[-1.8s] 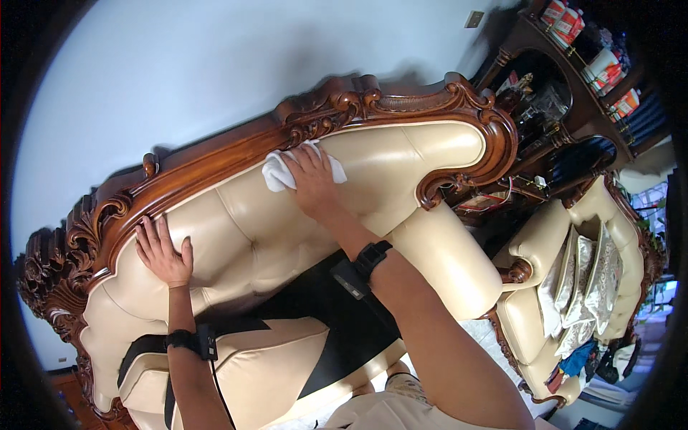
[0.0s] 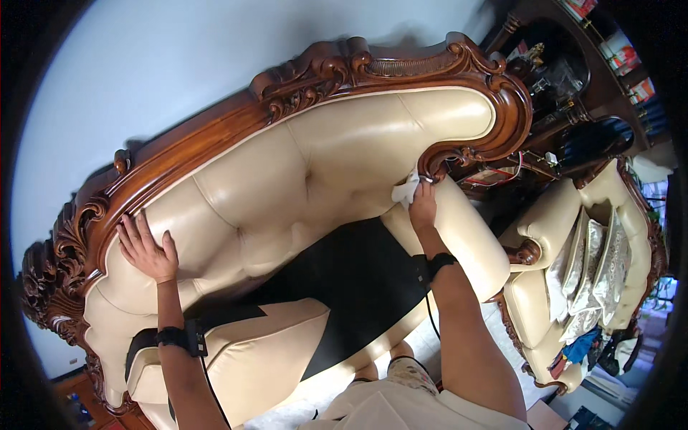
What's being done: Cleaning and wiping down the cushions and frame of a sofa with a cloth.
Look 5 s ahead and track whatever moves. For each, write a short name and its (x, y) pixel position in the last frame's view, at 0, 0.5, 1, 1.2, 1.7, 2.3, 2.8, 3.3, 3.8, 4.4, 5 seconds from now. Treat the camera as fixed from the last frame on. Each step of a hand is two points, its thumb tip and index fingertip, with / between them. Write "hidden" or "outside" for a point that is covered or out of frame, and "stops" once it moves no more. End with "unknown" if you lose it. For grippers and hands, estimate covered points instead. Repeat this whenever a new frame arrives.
white cleaning cloth: (409, 190) (361, 133) (359, 207) (426, 218) (403, 214) (498, 267) (454, 220) (472, 304) (488, 319) (496, 297) (468, 201)
right hand: (414, 194)/(420, 179) (358, 155)/(358, 130) (362, 215)/(351, 211) (431, 229)/(423, 218) (398, 230)/(401, 211) (494, 271)/(505, 259) (450, 233)/(453, 216) (472, 314)/(465, 306) (489, 328)/(481, 319) (498, 301)/(496, 294) (473, 200)/(467, 193)

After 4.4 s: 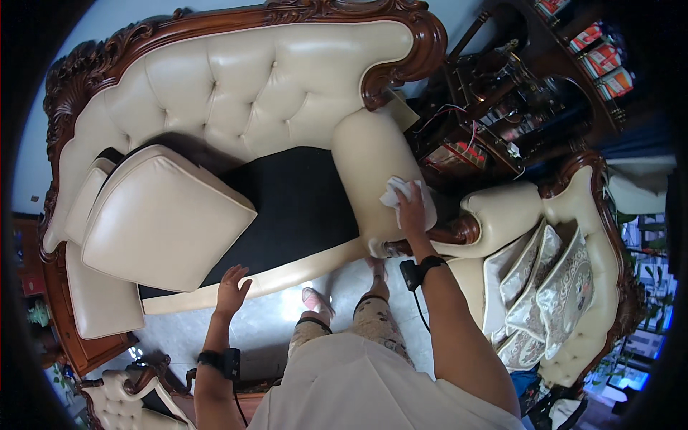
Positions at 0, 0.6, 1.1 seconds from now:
white cleaning cloth: (398, 195) (399, 119) (404, 158)
left hand: (250, 282)/(246, 270) (391, 225)/(395, 198) (396, 239)/(396, 216)
right hand: (401, 202)/(397, 189) (402, 116)/(402, 115) (403, 172)/(407, 154)

